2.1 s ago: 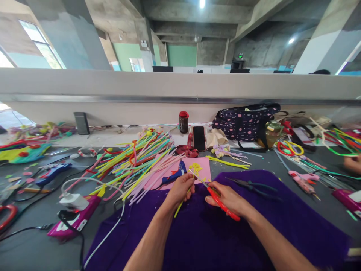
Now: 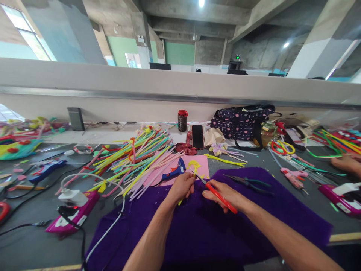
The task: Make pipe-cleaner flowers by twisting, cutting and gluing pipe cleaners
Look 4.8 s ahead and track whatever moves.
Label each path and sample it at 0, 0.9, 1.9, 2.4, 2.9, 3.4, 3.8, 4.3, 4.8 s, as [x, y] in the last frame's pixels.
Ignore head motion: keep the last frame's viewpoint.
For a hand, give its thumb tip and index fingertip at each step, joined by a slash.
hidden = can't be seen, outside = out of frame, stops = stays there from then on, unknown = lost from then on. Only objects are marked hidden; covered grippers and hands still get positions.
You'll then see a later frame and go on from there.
short yellow pipe cleaner: [186, 190] [185, 192] [185, 194] [191, 181] [191, 178] [191, 178] [195, 178] [192, 177] [191, 177]
right hand: [204, 193]/[207, 192] [207, 185]/[209, 189] [206, 197]/[207, 194] [206, 185]/[207, 189] [211, 185]/[211, 188] [203, 195]/[206, 193] [206, 188]/[209, 191] [207, 186]/[210, 189] [208, 194]/[210, 195]

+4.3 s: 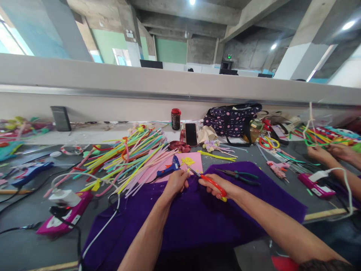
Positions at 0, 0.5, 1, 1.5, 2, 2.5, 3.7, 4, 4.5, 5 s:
red and yellow scissors: [210, 182] [212, 189] [210, 189] [210, 183] [210, 191] [209, 187] [207, 191] [207, 186] [211, 183] [215, 186]
left hand: [189, 174]/[190, 179] [191, 171]/[189, 176] [193, 175]/[191, 179] [189, 174]/[189, 179] [190, 171]/[189, 178] [189, 170]/[190, 178] [191, 175]/[190, 178] [190, 175]/[189, 180] [189, 170]/[187, 177] [185, 168]/[186, 171]
right hand: [201, 180]/[203, 183] [201, 187]/[203, 189] [200, 185]/[202, 188] [200, 179]/[202, 183] [199, 189]/[200, 187] [199, 184]/[201, 186] [197, 187]/[199, 189] [197, 183]/[199, 187] [205, 180]/[204, 183] [210, 184]/[207, 184]

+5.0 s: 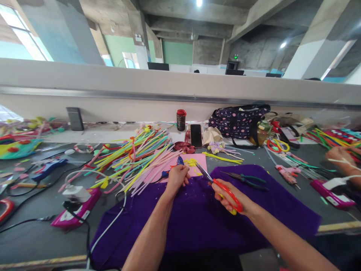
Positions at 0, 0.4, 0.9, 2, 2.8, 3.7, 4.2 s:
red and yellow scissors: [220, 189] [203, 192] [205, 180] [211, 179] [217, 177] stops
bent yellow pipe cleaner: hidden hidden hidden [135, 174] [146, 169] stops
left hand: [190, 169]/[191, 172] [196, 172]/[198, 179] [176, 163]/[178, 162] [164, 154]/[165, 154] unknown
right hand: [215, 186]/[212, 186] [199, 187]/[198, 174] [199, 181]/[201, 166] [206, 181]/[206, 169] [211, 173]/[211, 163] stops

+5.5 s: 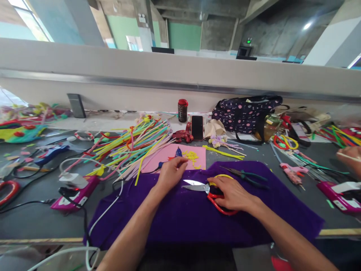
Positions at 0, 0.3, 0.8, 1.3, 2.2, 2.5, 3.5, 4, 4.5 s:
long yellow pipe cleaner: [223, 153] [223, 153] [223, 153] [223, 153] [223, 153] [223, 153] [213, 156] [191, 195] [169, 214]
left hand: [185, 165]/[188, 162] [192, 180]/[196, 175] [195, 183]/[196, 182] [195, 187]/[195, 186] [187, 174]/[189, 173] [186, 171]/[188, 171] [186, 171]/[188, 171] [172, 164]/[178, 161] [185, 175]/[190, 180]
right hand: [218, 200]/[209, 180] [213, 188]/[208, 183] [205, 173]/[206, 174] [197, 165]/[196, 166] [226, 147]/[222, 150] [219, 149]/[219, 153] [216, 144]/[216, 145] [176, 174]/[181, 180] [183, 168]/[184, 172]

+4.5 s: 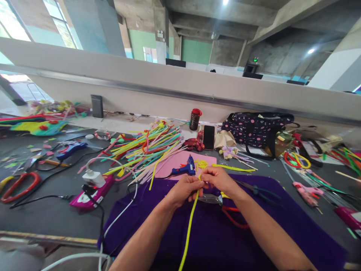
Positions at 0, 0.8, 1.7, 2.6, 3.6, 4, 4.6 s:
long yellow pipe cleaner: [190, 221] [197, 205] [185, 208] [187, 222] [197, 230] [199, 228] [197, 214]
left hand: [205, 183]/[208, 189] [203, 175]/[200, 180] [202, 176]/[199, 181] [205, 186]/[202, 186] [207, 187]/[203, 185] [209, 188]/[205, 186] [207, 183]/[203, 183]
right hand: [203, 176]/[203, 180] [228, 163]/[227, 163] [211, 176]/[211, 178] [207, 184]/[205, 183] [209, 184]/[210, 186] [210, 183]/[209, 186] [207, 179]/[208, 183]

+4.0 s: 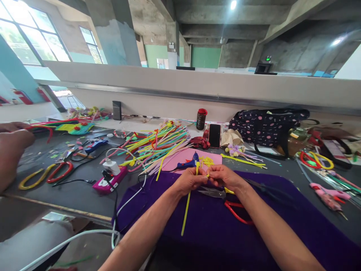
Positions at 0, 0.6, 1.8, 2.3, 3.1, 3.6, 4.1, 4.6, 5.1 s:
left hand: [208, 178]/[205, 178] [207, 175]/[205, 175] [207, 175]/[204, 176] [206, 173]/[205, 176] [209, 182]/[214, 193] [206, 173]/[205, 175] [206, 173]/[206, 177] stops
right hand: [209, 174]/[209, 177] [207, 170]/[209, 175] [207, 171]/[209, 176] [210, 168]/[212, 173] [209, 175]/[207, 175] [208, 173]/[207, 172] [208, 174]/[204, 172] [207, 174]/[204, 172] [207, 175]/[206, 175]

